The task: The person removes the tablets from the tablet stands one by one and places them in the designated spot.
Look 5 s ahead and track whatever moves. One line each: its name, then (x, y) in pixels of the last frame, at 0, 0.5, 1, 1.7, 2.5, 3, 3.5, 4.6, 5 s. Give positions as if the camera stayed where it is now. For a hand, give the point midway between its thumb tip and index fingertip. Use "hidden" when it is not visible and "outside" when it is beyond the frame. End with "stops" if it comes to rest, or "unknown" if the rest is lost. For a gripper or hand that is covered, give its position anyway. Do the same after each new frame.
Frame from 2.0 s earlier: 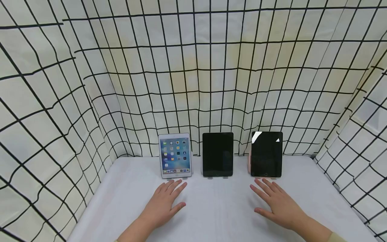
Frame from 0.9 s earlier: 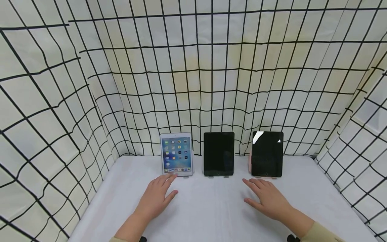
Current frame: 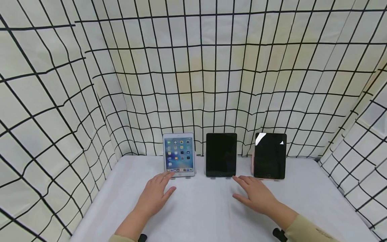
left hand: (168, 179) (165, 176) (161, 173) (155, 171) (155, 166) (156, 160) (157, 155) stops
right hand: (225, 186) (218, 181) (213, 177) (207, 172) (196, 168) (189, 164) (186, 158) (185, 153) (186, 152)

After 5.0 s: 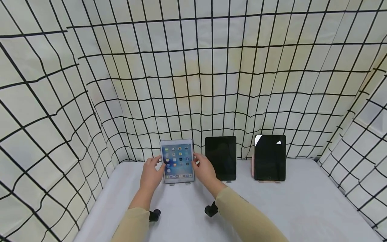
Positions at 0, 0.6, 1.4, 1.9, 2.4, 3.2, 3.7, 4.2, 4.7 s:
white tablet with lit screen: (177, 161) (178, 162) (178, 162) (178, 164) (179, 167) (186, 174) (186, 179) (187, 184) (186, 187)
left hand: (156, 159) (154, 160) (155, 158) (155, 160) (155, 162) (161, 169) (161, 172) (162, 176) (160, 179)
right hand: (185, 157) (185, 155) (187, 155) (187, 157) (188, 159) (196, 165) (196, 169) (196, 173) (195, 176)

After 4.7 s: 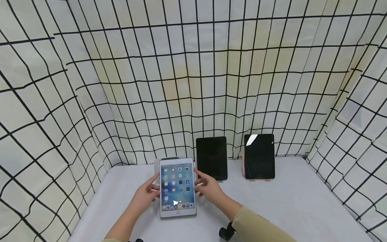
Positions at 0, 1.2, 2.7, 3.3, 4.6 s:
white tablet with lit screen: (177, 188) (171, 200) (165, 216) stops
left hand: (152, 181) (146, 192) (141, 211) stops
right hand: (187, 177) (181, 188) (175, 205) stops

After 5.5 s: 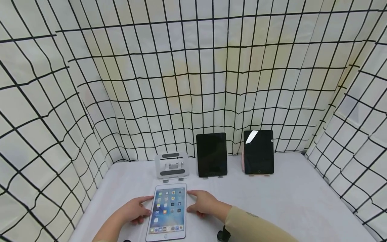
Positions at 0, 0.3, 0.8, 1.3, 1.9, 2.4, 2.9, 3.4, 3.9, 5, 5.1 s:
left hand: (146, 205) (145, 202) (150, 198) (156, 194) (165, 190) (172, 185) (177, 181) (179, 177) (184, 170) (188, 158) (189, 157)
right hand: (180, 200) (181, 198) (187, 193) (195, 190) (207, 188) (216, 185) (227, 179) (229, 174) (226, 168) (219, 153) (218, 153)

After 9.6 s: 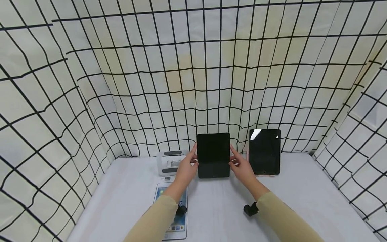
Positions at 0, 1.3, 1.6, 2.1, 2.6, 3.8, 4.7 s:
black tablet: (213, 155) (216, 167) (218, 172) (218, 181) (219, 189) (219, 207) (221, 207)
left hand: (190, 152) (192, 163) (193, 167) (192, 175) (193, 183) (193, 200) (195, 202)
right hand: (222, 153) (226, 164) (227, 167) (226, 176) (228, 184) (227, 200) (229, 201)

